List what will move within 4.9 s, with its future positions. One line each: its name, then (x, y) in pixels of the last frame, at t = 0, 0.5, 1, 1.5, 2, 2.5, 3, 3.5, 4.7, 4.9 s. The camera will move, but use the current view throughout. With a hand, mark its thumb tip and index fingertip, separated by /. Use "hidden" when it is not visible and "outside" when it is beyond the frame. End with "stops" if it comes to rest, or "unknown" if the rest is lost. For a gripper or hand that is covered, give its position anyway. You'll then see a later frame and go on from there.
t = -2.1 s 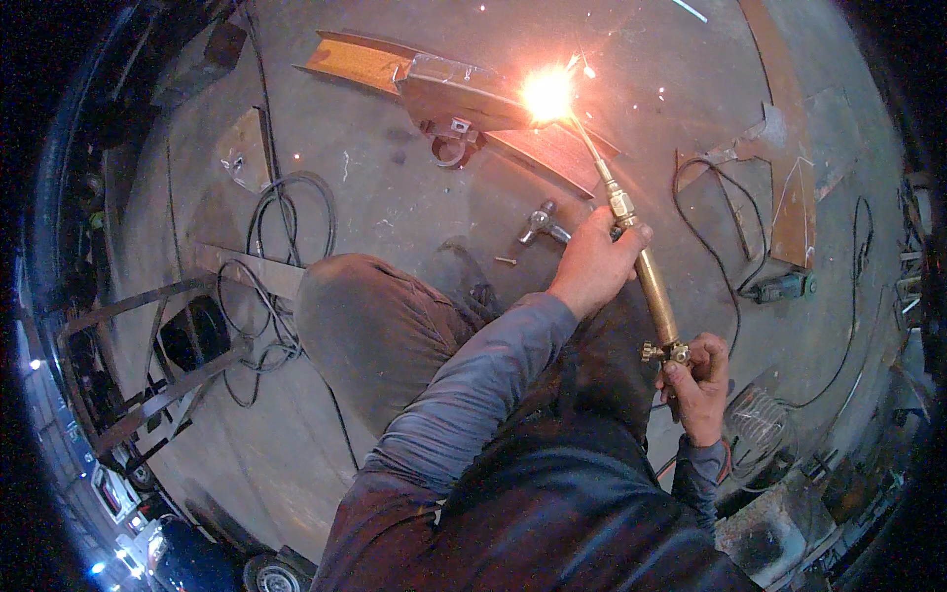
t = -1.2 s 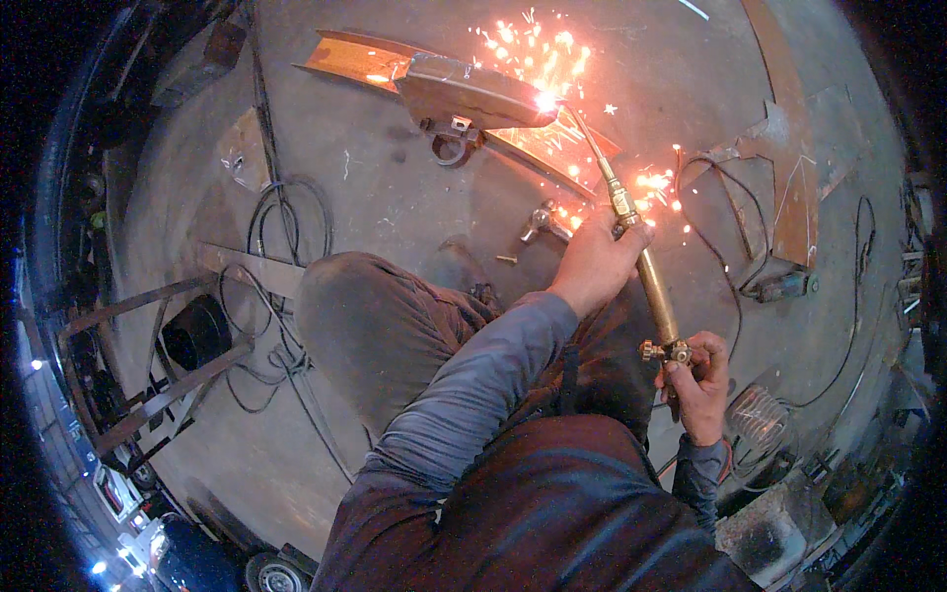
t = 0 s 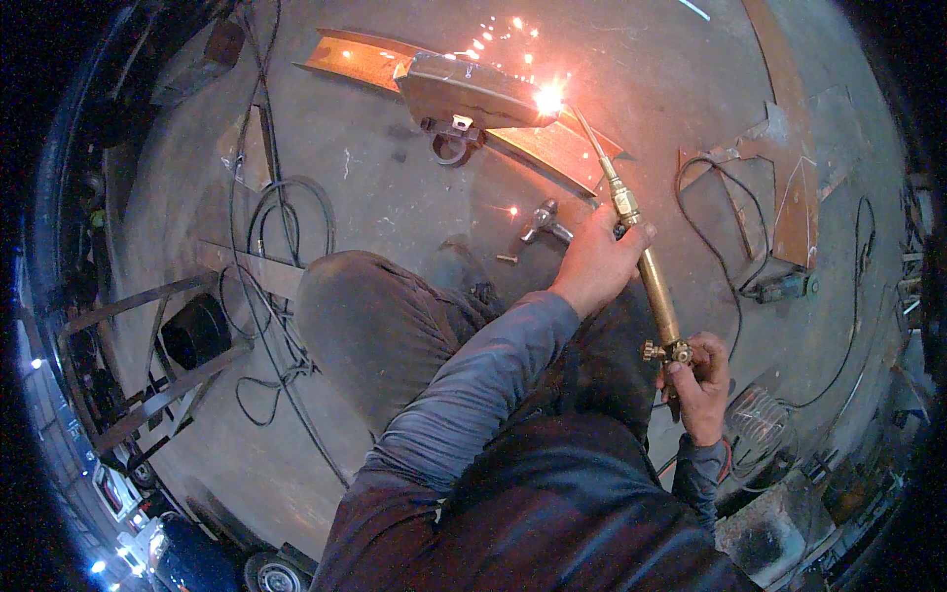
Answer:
brass cutting torch: (633, 228) (633, 228) (634, 228) (634, 227) (636, 227) (636, 227) (636, 226) (635, 225) (649, 219) (695, 212)
green lighter: (620, 231) (620, 231) (621, 230) (621, 230) (622, 228) (623, 229) (623, 228) (623, 227) (632, 222) (640, 239)
left hand: (649, 230)/(636, 234) (649, 229)/(636, 236) (649, 230)/(636, 232) (651, 229)/(636, 233) (652, 227)/(637, 234) (652, 227)/(639, 232) (651, 225)/(641, 230) (651, 224)/(639, 229) (666, 220)/(653, 224) (675, 249)/(661, 247)
right hand: (674, 365)/(691, 339) (673, 364)/(693, 343) (673, 364)/(694, 341) (675, 365)/(692, 337) (674, 364)/(693, 343) (675, 363)/(696, 343) (676, 364)/(693, 335) (675, 364)/(694, 336) (680, 368)/(705, 332) (701, 368)/(728, 327)

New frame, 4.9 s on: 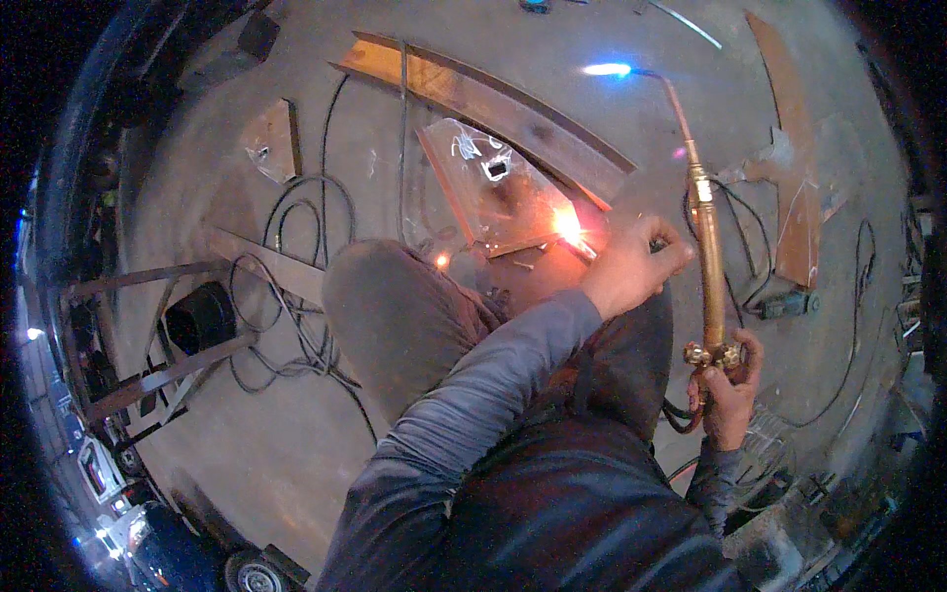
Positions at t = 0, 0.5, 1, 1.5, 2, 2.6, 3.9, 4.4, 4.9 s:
brass cutting torch: (706, 222) (739, 215) (741, 217) (737, 220) (728, 221) (720, 229) (727, 221) (746, 217) (746, 201)
green lighter: (657, 244) (658, 270) (671, 299) (683, 332) (687, 337) hidden hidden hidden hidden
left hand: (688, 253)/(675, 252) (674, 287)/(672, 279) (660, 342)/(666, 338) (705, 355)/(698, 342) (710, 353)/(691, 350) (707, 338)/(693, 352) (704, 344)/(694, 325) (658, 308)/(657, 296) (681, 313)/(681, 299)
right hand: (710, 368)/(735, 330) (733, 361)/(754, 324) (737, 361)/(752, 324) (741, 362)/(754, 324) (736, 366)/(747, 325) (735, 360)/(740, 317) (736, 344)/(746, 317) (750, 325)/(755, 311) (757, 310)/(761, 289)

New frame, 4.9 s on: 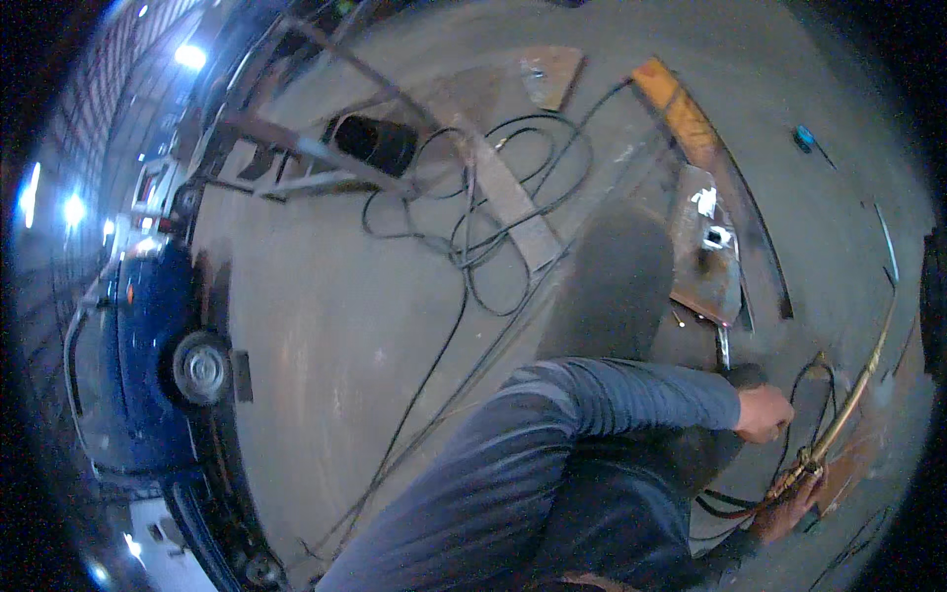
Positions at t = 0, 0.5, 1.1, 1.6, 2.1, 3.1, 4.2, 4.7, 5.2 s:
brass cutting torch: (858, 388) (853, 429) (811, 433) (785, 427) (772, 428) (768, 429) (782, 418) (780, 417) (792, 404)
green lighter: hidden hidden (789, 223) (690, 163) (595, 141) hidden hidden hidden hidden
long black cable: (473, 222) (473, 222) (473, 222) (473, 222) (473, 222) (544, 157) (529, 166) (462, 183) (537, 175)
left hand: (766, 438)/(772, 428) (781, 437)/(787, 426) (817, 243)/(821, 238) (700, 96)/(703, 82) (581, 72)/(585, 59) (584, 166)/(563, 150) (542, 75)/(535, 71) (308, 166)/(299, 166) (361, 160)/(358, 152)
right hand: (812, 475)/(824, 462) (822, 469)/(811, 460) (782, 465)/(773, 465) (756, 465)/(746, 460) (741, 464)/(738, 462) (698, 496)/(697, 488) (745, 477)/(748, 473) (744, 457)/(747, 452) (751, 432)/(757, 421)

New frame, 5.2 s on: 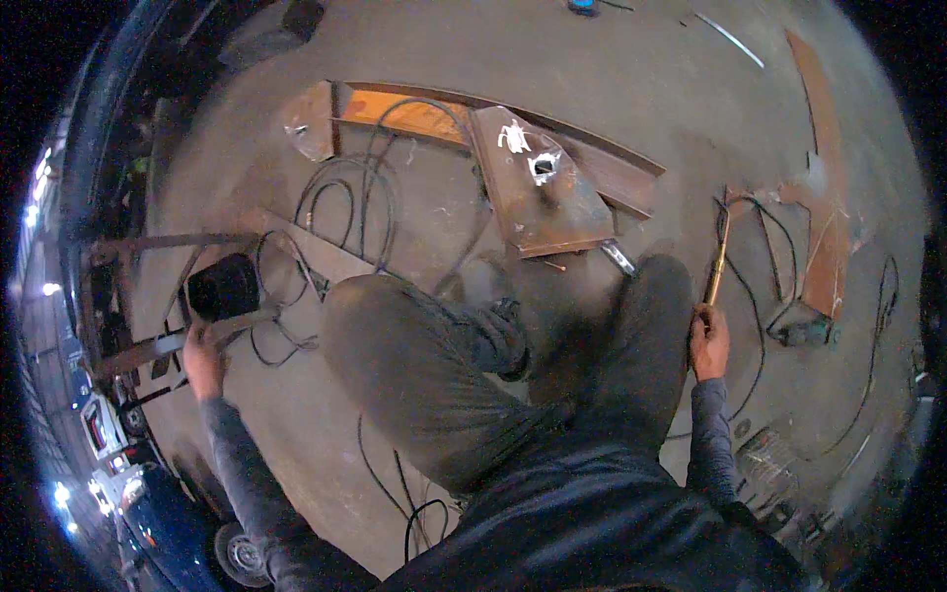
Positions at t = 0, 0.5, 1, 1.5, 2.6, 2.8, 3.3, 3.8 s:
green lighter: hidden hidden hidden hidden hidden (384, 320) (393, 289) (400, 293)
long black cable: (340, 237) (340, 237) (338, 289) (337, 337) (295, 330) stops
long flat steel plate: (318, 255) (318, 255) (318, 255) (318, 255) (311, 263) (294, 262) (309, 231) (353, 200)
left hand: (199, 342)/(194, 334) (380, 261)/(360, 258) (405, 241)/(399, 248) (413, 371)/(405, 368) (380, 303)/(388, 305) (362, 288)/(367, 290) (363, 232)/(371, 239) (364, 247)/(403, 239)
right hand: (693, 319)/(693, 304) (696, 318)/(701, 304) (706, 318)/(712, 304) (697, 309)/(703, 293) (704, 314)/(705, 296) (698, 313)/(700, 295) (548, 193)/(529, 194) (416, 168)/(437, 168)

